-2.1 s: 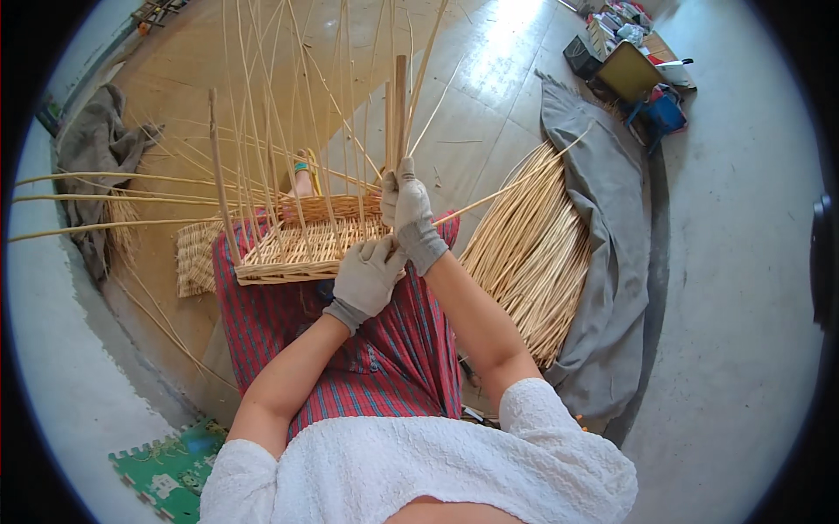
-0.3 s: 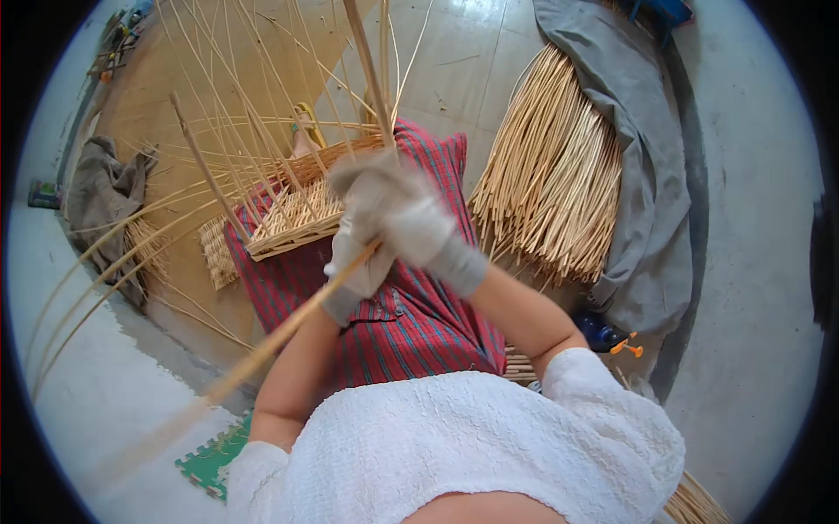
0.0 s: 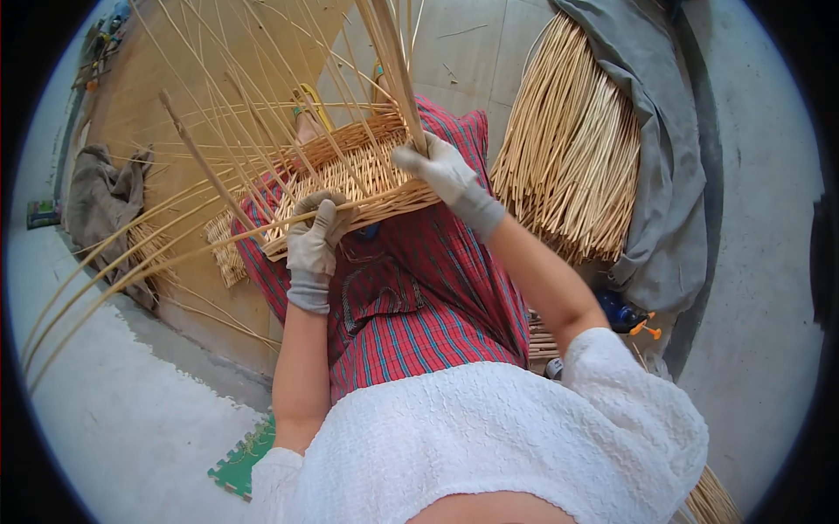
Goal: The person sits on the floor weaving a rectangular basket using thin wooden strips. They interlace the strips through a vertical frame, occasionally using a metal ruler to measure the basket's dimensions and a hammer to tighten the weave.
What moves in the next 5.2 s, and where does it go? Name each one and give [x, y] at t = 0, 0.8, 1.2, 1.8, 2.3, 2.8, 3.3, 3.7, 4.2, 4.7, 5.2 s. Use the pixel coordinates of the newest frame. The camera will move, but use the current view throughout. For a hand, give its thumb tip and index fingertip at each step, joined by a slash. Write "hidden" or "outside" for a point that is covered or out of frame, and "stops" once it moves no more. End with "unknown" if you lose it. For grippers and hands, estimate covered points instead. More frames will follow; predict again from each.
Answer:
long thin wicker strip: [223, 242] [433, 52] hidden hidden hidden hidden hidden hidden hidden hidden hidden
long thin wicker strip: hidden hidden hidden hidden [366, 167] [551, 154] [535, 149] [395, 118] [378, 103] [569, 140] [570, 109]
left hand: [327, 206]/[332, 200] [378, 19]/[430, 36] [374, 149]/[381, 136] [447, 266]/[458, 262] [353, 238]/[410, 248] [393, 244]/[387, 243] [337, 206]/[339, 190] [388, 189]/[389, 195] [386, 182]/[391, 188] [393, 177]/[390, 191] [363, 211]/[357, 195]
right hand: [392, 162]/[400, 155] [405, 149]/[415, 140] [403, 147]/[408, 139] [502, 165]/[512, 171] [403, 323]/[399, 320] [483, 198]/[482, 185] [503, 156]/[505, 151] [399, 121]/[396, 109] [375, 112]/[371, 104] [449, 179]/[444, 173] [517, 200]/[519, 197]

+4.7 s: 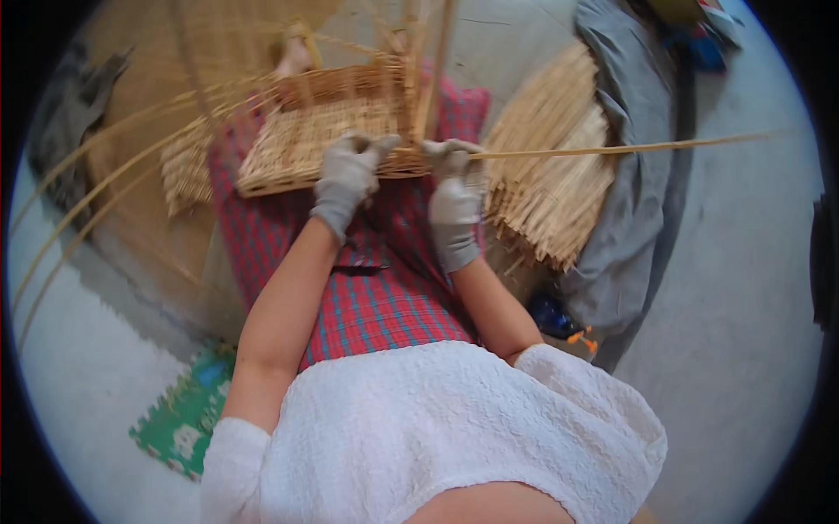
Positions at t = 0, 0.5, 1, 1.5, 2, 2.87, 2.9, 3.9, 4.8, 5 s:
rectangular wicker basket with upright stakes: [334, 134] [344, 134] [344, 134] [344, 134] [344, 134] [344, 134] [344, 134] [325, 127] stops
long thin wicker strip: [583, 151] [597, 128] stops
long thin wicker strip: hidden hidden hidden hidden hidden [506, 138] [513, 123] [525, 210] [357, 70] outside
left hand: [389, 135]/[379, 148] [357, 162]/[353, 143] [395, 208]/[404, 201] [402, 220]/[411, 214] [418, 222]/[427, 218] [443, 237]/[443, 228] [431, 237]/[430, 229] [299, 175]/[288, 148] [357, 145]/[358, 152] [357, 134]/[360, 147]
right hand: [451, 151]/[447, 145] [488, 191]/[490, 188] [496, 196]/[504, 198] [487, 180]/[494, 185] [493, 190]/[497, 189] [421, 266]/[410, 267] [420, 257]/[409, 261] [450, 198]/[446, 189] [375, 73]/[362, 38] [340, 13]/outside

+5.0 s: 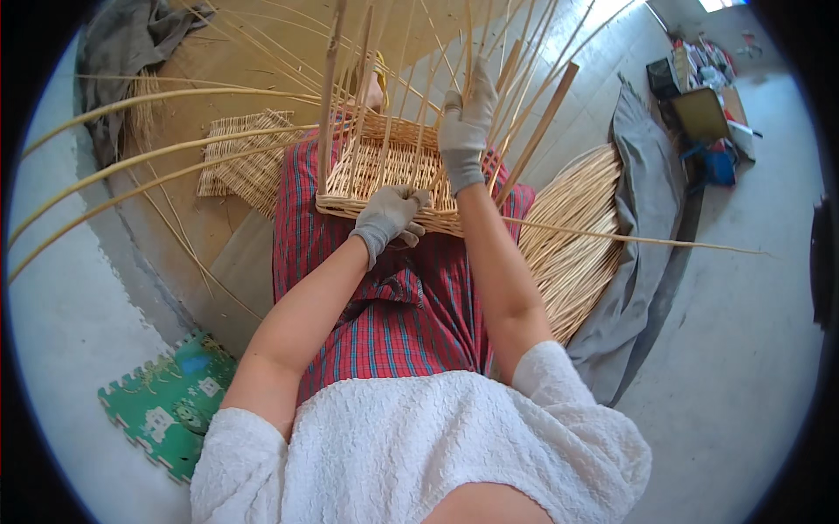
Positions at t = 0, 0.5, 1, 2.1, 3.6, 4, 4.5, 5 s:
rectangular wicker basket with upright stakes: [400, 173] [399, 185] [426, 188] [426, 188] [421, 182] [407, 183] [418, 178] [415, 178]
long thin wicker strip: [468, 59] [613, 254] [607, 274] hidden [601, 177] stops
small blue and white tape measure: [396, 231] [396, 231] [396, 231] [396, 231] [396, 231] [396, 231] [418, 240] [449, 253]
left hand: [427, 193]/[423, 205] [434, 209]/[425, 212] [452, 189]/[439, 182] [432, 196]/[434, 164] [366, 217]/[390, 191] [363, 218]/[384, 190] [375, 234]/[384, 225] [424, 245]/[428, 237]
right hand: [461, 89]/[482, 65] [532, 236]/[516, 224] [545, 244]/[545, 237] [501, 204]/[531, 169] [441, 238]/[464, 206] [414, 252]/[422, 235] [386, 247]/[387, 234] [416, 273]/[442, 244]

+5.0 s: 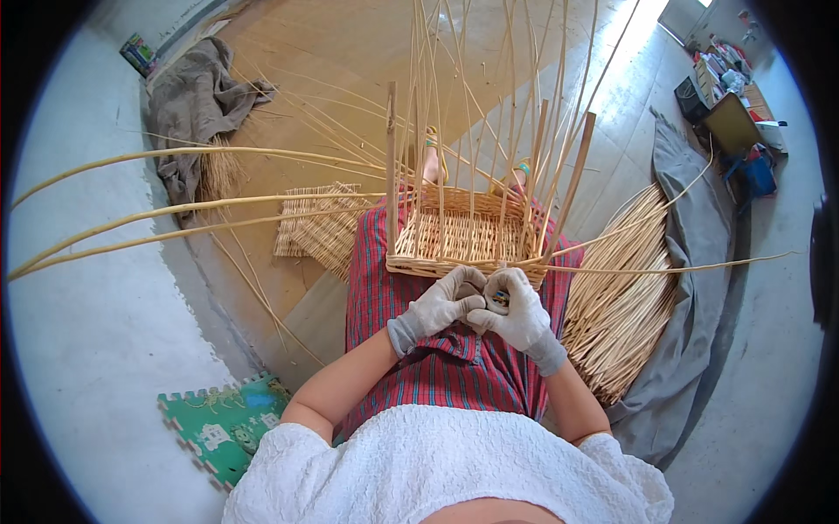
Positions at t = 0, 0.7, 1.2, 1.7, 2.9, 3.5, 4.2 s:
rectangular wicker basket with upright stakes: [467, 236] [466, 238] [464, 240] [494, 245] [465, 239] stops
small blue and white tape measure: [499, 300] [553, 246] [565, 261] [522, 348] hidden hidden [482, 277]
left hand: [476, 293]/[481, 287] [363, 204]/[394, 227] [352, 209]/[384, 222] [536, 197]/[537, 174] [406, 272]/[410, 242] [390, 207]/[399, 216] [467, 266]/[472, 252]
right hand: [470, 318]/[493, 292] [563, 218]/[552, 222] [571, 232]/[560, 238] [558, 240]/[571, 222] [457, 310]/[453, 289] [435, 283]/[439, 272] [488, 267]/[484, 255]

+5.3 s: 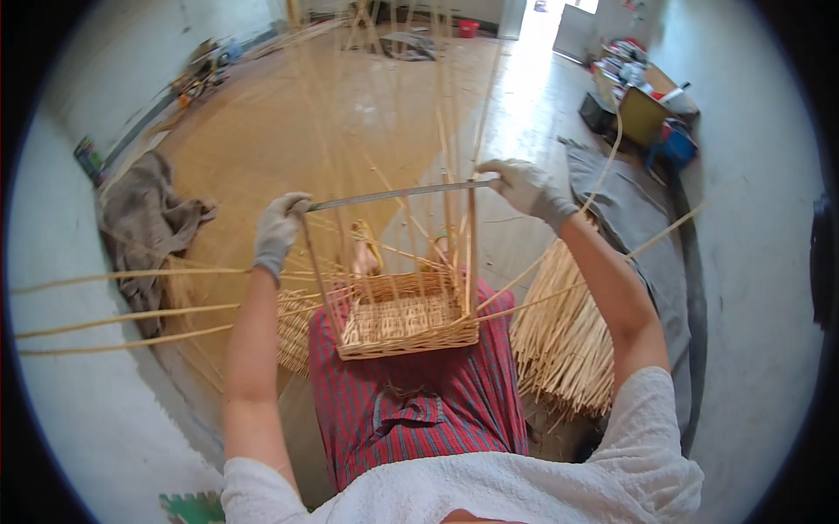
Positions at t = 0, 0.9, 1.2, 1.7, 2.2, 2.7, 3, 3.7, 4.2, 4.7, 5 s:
rectangular wicker basket with upright stakes: [402, 316] [402, 316] [392, 317] [396, 317] [399, 315] [413, 315] [409, 317] [414, 316] [415, 318] [388, 329] [407, 321]
long thin wicker strip: [590, 278] [590, 278] [590, 278] [590, 278] [592, 298] [582, 309] stops
long thin wicker strip: [577, 220] [577, 220] [577, 220] [531, 280] [591, 302] [319, 329] [326, 283] hidden hidden hidden hidden
small blue and white tape measure: [505, 182] [433, 322] [414, 355] [414, 355] [414, 355] [414, 355] [414, 355] hidden hidden hidden hidden
left hand: [307, 202]/[308, 197] [345, 271]/[336, 244] [467, 341]/[469, 296] [465, 343]/[469, 297] [467, 338]/[468, 291] [419, 314]/[414, 301] [424, 304]/[422, 300] [401, 291]/[388, 272] [308, 311]/[338, 328] [296, 331]/[307, 331] [436, 383]/[429, 382]
right hand: [495, 182]/[484, 171] [461, 363]/[449, 333] [480, 337]/[479, 329] [524, 279]/[535, 287] [543, 315]/[554, 311] [460, 303]/[475, 292] [448, 327]/[470, 314] [471, 303]/[480, 292] [469, 301]/[478, 294] [466, 327]/[476, 306] [498, 369]/[499, 364]

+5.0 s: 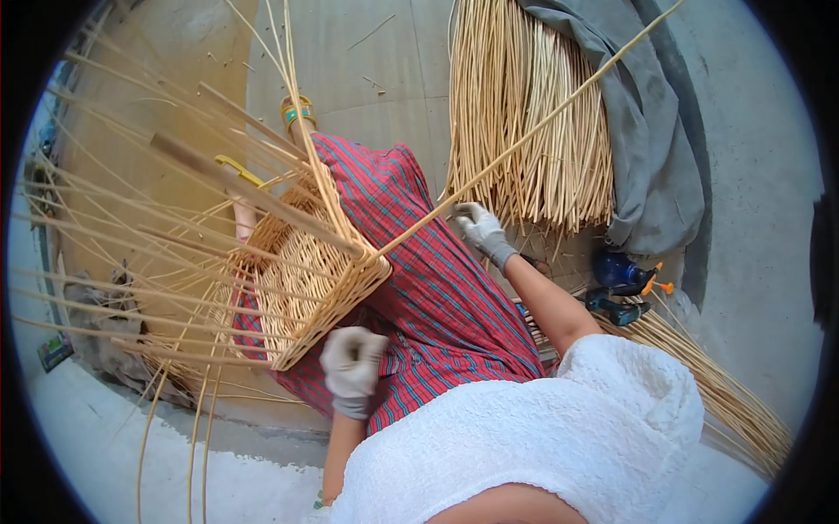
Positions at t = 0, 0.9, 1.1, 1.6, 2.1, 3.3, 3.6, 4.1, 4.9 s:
long thin wicker strip: hidden [437, 255] [408, 333] [393, 249] [505, 218] [422, 109] [417, 94] [399, 243] [419, 236]
long thin wicker strip: hidden hidden hidden hidden hidden hidden hidden [434, 381] [409, 327]
left hand: [378, 336]/[370, 341] [429, 348]/[433, 338] [363, 375]/[359, 367] [308, 340]/[278, 332] [356, 356]/[344, 342] [396, 310]/[402, 285] [392, 307]/[390, 279] [367, 335]/[362, 310] [289, 341]/[271, 327]
right hand: [454, 220]/[454, 209] [434, 305]/[420, 285] [422, 333]/[409, 326] [365, 272]/[363, 261] [382, 330]/[379, 320] [456, 227]/[451, 221] [501, 188]/[483, 194] [425, 402]/[422, 400] [354, 266]/[364, 263]

